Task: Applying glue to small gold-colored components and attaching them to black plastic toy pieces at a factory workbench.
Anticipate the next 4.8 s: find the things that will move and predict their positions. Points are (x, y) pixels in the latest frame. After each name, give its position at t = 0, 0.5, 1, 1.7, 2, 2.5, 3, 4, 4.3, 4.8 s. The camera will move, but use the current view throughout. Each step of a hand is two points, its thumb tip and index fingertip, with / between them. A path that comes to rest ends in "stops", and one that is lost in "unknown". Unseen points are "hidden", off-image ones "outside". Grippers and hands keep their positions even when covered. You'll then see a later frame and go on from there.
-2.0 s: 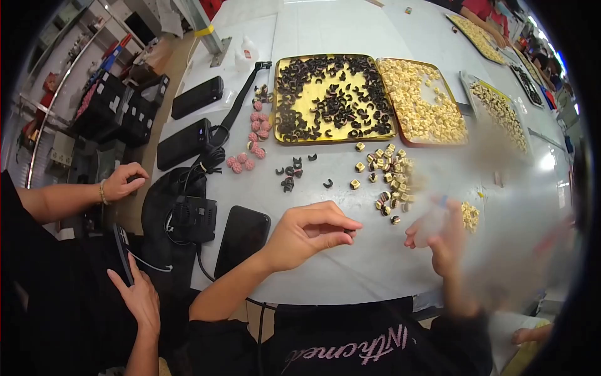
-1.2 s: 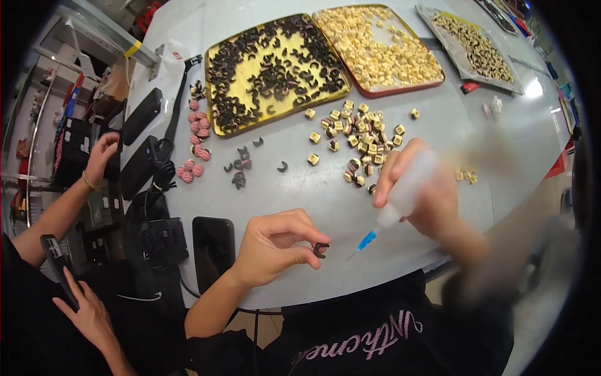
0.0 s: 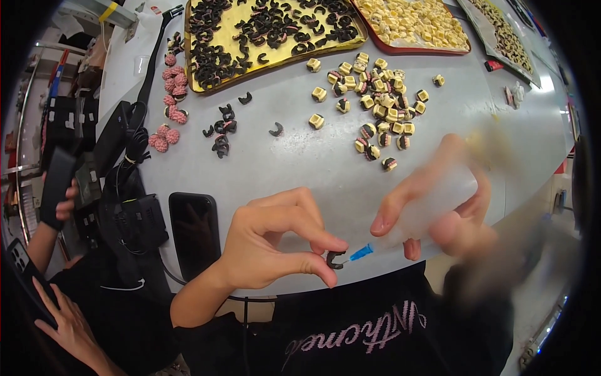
translucent glue bottle with blue needle tip: (432, 205) (433, 209) (433, 209) (434, 202) (427, 203) (480, 184) (544, 139) hidden hidden hidden
black C-shaped plastic piece: hidden hidden (335, 260) (332, 260) (331, 259) (322, 253) (306, 243) (312, 231) (307, 224) (303, 226)
small pale gold component: hidden hidden hidden hidden hidden hidden hidden hidden (436, 214) (355, 223)
right hand: (454, 228)/(423, 172) (461, 243)/(431, 175) (461, 243)/(423, 172) (471, 225)/(428, 157) (473, 227)/(428, 159) (502, 193)/(460, 133) (514, 134)/(528, 119) (495, 181)/(502, 172) (437, 220)/(448, 202) (361, 231)/(359, 199)

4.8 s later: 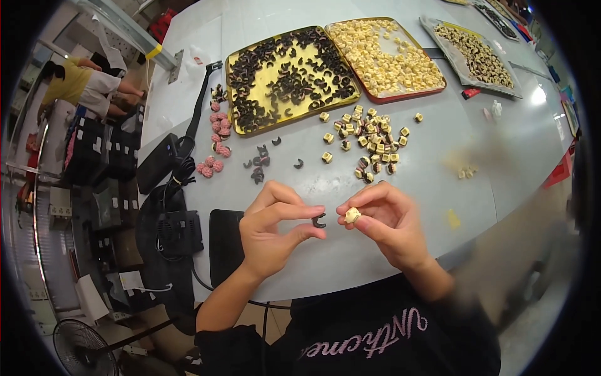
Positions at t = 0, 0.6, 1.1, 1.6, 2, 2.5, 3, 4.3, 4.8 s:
black C-shaped plastic piece: (317, 221) (323, 227) (331, 233) (342, 232) (342, 236) (344, 236) (355, 195) (401, 174) (392, 159)
small pale gold component: (352, 215) (334, 225) (337, 234) (344, 237) (347, 237) (349, 237) (361, 197) (405, 174) (395, 159)
left hand: (325, 236)/(319, 208) (328, 240)/(325, 215) (336, 248)/(334, 221) (338, 250)/(338, 224) (339, 247)/(340, 226) (338, 240)/(345, 227) (318, 209)/(324, 187) (314, 210)/(326, 198) (316, 205)/(328, 193)
right hand: (357, 221)/(354, 199) (343, 230)/(342, 197) (343, 237)/(336, 201) (350, 241)/(359, 191) (349, 242)/(357, 196) (349, 239)/(357, 195) (367, 199)/(361, 178) (405, 183)/(404, 166) (397, 165)/(396, 151)

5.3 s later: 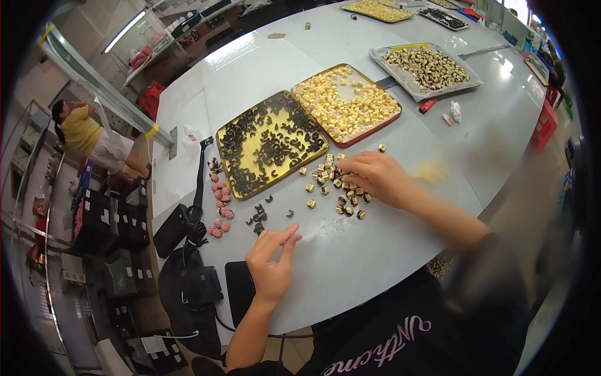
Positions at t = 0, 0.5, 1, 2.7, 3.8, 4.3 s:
black C-shaped plastic piece: (290, 214) (290, 214) (287, 213) (296, 235) (316, 260) (320, 263)
left hand: (296, 238)/(296, 225) (272, 227)/(273, 221) (275, 227)/(271, 216) (300, 242)/(294, 227) (324, 269)/(310, 253) (330, 277)/(311, 257)
right hand: (356, 175)/(347, 168) (321, 209)/(315, 205) (297, 216)/(299, 211) (463, 158)/(474, 143) (351, 182)/(342, 192) (347, 191)/(343, 197)

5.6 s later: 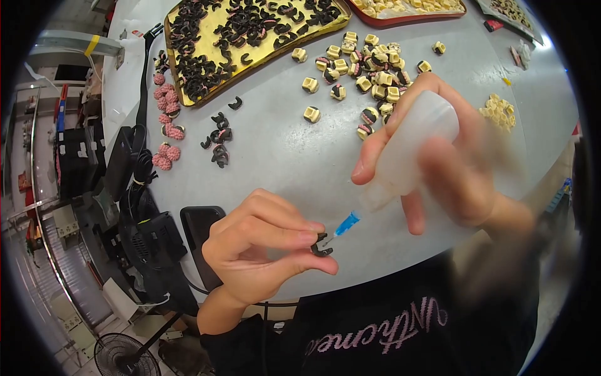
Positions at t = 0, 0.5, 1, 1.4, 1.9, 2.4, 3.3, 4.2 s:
translucent glue bottle with blue needle tip: (409, 149) (414, 131) (544, 74) (533, 94) (527, 99) stops
black C-shaped plastic piece: (320, 246) (314, 244) (293, 244) (243, 235) (243, 222) (301, 242) (311, 259) (307, 254)
small pale gold component: hidden hidden hidden hidden hidden (497, 165) (328, 256) (313, 253)
left hand: (333, 268)/(310, 239) (329, 266)/(304, 236) (307, 261)/(277, 230) (224, 263)/(241, 215) (237, 251)/(235, 205) (303, 255)/(280, 221) (321, 265)/(303, 246) (327, 259)/(319, 220)
right hand: (429, 127)/(395, 122) (456, 110)/(399, 107) (550, 90)/(525, 47) (533, 98)/(540, 86) (509, 139)/(523, 134) (490, 172)/(504, 168) (353, 264)/(343, 260) (358, 256)/(354, 273)

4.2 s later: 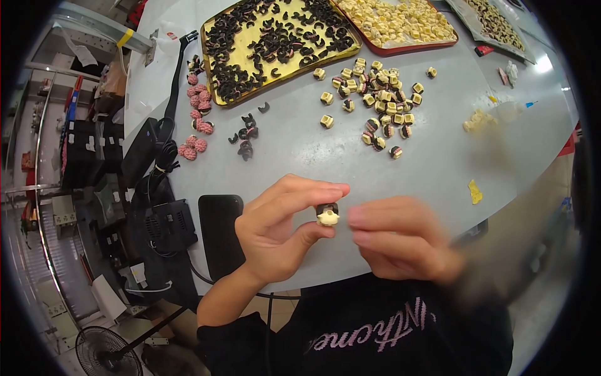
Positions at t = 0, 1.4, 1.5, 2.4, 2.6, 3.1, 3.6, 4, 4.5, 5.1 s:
black C-shaped plastic piece: (327, 209) (351, 205) (364, 165) (326, 141) stops
small pale gold component: (328, 218) (343, 205) (358, 165) (327, 137) stops
left hand: (338, 228)/(333, 190) (343, 217)/(351, 199) (340, 200)/(348, 183) (319, 209)/(336, 193) (317, 216)/(334, 203) (321, 231)/(297, 230) (329, 236)/(309, 242) (325, 228)/(312, 230) (322, 218)/(301, 210) (317, 214)/(299, 209)
right hand: (362, 229)/(361, 230) (356, 211)/(354, 190) (370, 183)/(365, 159) (426, 314)/(404, 133) (494, 234)/(380, 125) (490, 180)/(357, 141) (436, 145)/(327, 176) (431, 141)/(328, 175) (455, 163)/(335, 157) (466, 179)/(337, 155)

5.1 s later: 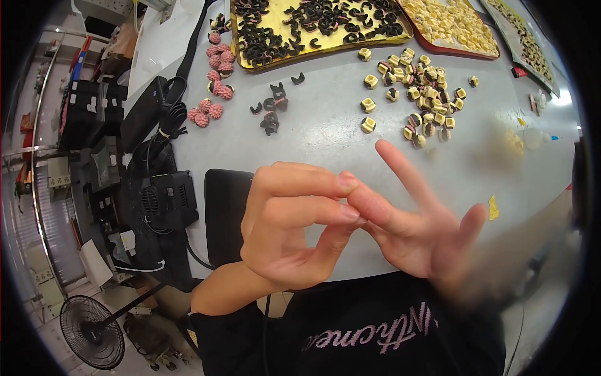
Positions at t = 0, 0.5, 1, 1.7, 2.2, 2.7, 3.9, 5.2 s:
black cable: (268, 305) (268, 305) (268, 305) (268, 305) (268, 305) (268, 305) (258, 319) (248, 325)
left hand: (356, 211)/(348, 206) (362, 213)/(348, 207) (356, 204)/(347, 197) (354, 192)/(349, 184) (352, 188)/(346, 184) (356, 197)/(365, 191) (260, 321)/(260, 309) (352, 292)/(354, 288)
right hand: (507, 200)/(382, 147) (502, 206)/(384, 146) (495, 225)/(392, 144) unknown

